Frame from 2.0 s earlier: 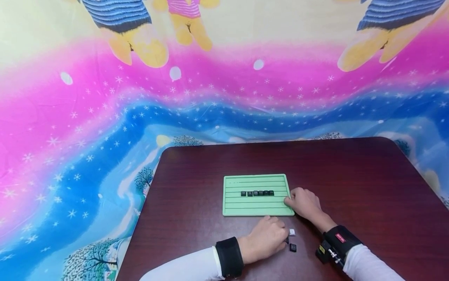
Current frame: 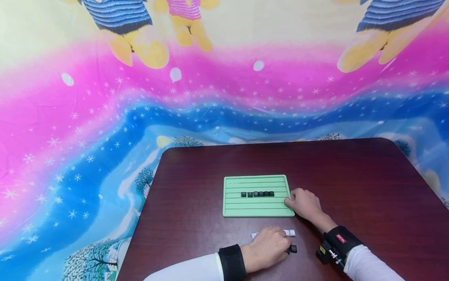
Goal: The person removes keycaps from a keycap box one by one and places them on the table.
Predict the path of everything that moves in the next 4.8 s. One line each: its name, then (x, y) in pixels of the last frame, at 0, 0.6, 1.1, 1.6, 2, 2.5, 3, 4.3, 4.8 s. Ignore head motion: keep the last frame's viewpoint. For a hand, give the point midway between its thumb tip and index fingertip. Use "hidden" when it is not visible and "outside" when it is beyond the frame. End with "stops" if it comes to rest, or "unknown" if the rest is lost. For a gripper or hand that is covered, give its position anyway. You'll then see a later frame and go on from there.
left hand: (289, 251) (291, 243) (288, 230) (283, 220) (280, 215) (277, 208) (274, 200) (274, 194) (274, 192)

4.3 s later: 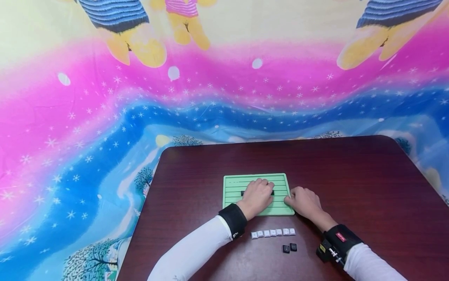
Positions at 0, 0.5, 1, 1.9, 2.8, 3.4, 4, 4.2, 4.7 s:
black keycap: (272, 193) (272, 192) (273, 192) (273, 192) (273, 191) (274, 195) (274, 198) (274, 199) (276, 203)
left hand: (273, 193) (274, 191) (273, 192) (273, 191) (274, 191) (276, 196) (275, 199) (275, 200) (276, 205)

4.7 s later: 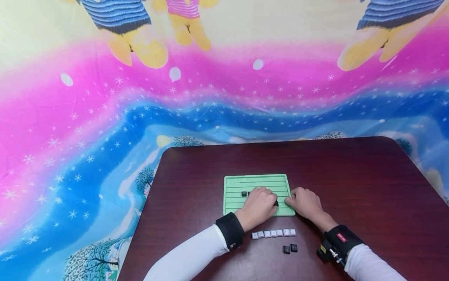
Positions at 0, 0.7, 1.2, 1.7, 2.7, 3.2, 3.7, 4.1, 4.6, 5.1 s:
black keycap: (276, 204) (279, 211) (277, 215) (277, 223) (279, 243) (280, 247) stops
left hand: (276, 205) (280, 212) (279, 218) (278, 225) (281, 245) (281, 249) (281, 251) (281, 250) (281, 250) (283, 240)

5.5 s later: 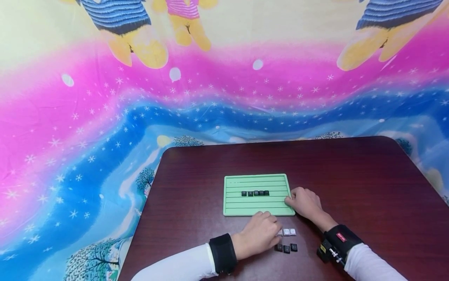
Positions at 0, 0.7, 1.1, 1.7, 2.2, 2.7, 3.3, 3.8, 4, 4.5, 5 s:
left hand: (282, 235) (280, 230) (276, 223) (272, 216) (270, 208) (267, 198) (265, 195) stops

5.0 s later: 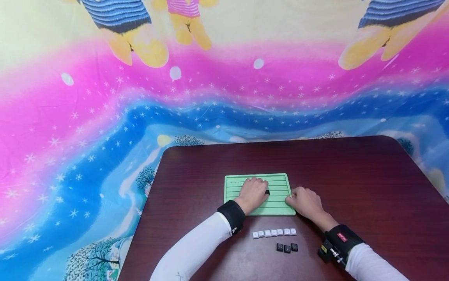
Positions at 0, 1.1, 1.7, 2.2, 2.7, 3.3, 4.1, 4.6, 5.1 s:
black keycap: (267, 192) (268, 190) (267, 189) (264, 189) (264, 192) (264, 195) (264, 197) (264, 200) (265, 203)
left hand: (268, 192) (268, 191) (267, 190) (264, 191) (264, 193) (264, 196) (264, 199) (264, 201) (265, 205)

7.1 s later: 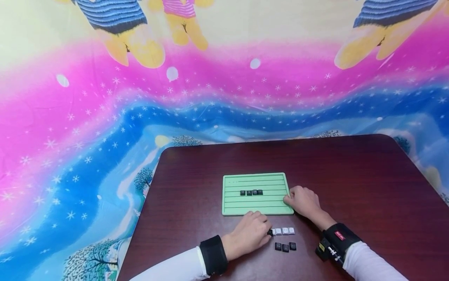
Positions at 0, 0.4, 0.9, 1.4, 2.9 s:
black keycap: (270, 232) (269, 236) (271, 239) (272, 241) (273, 245)

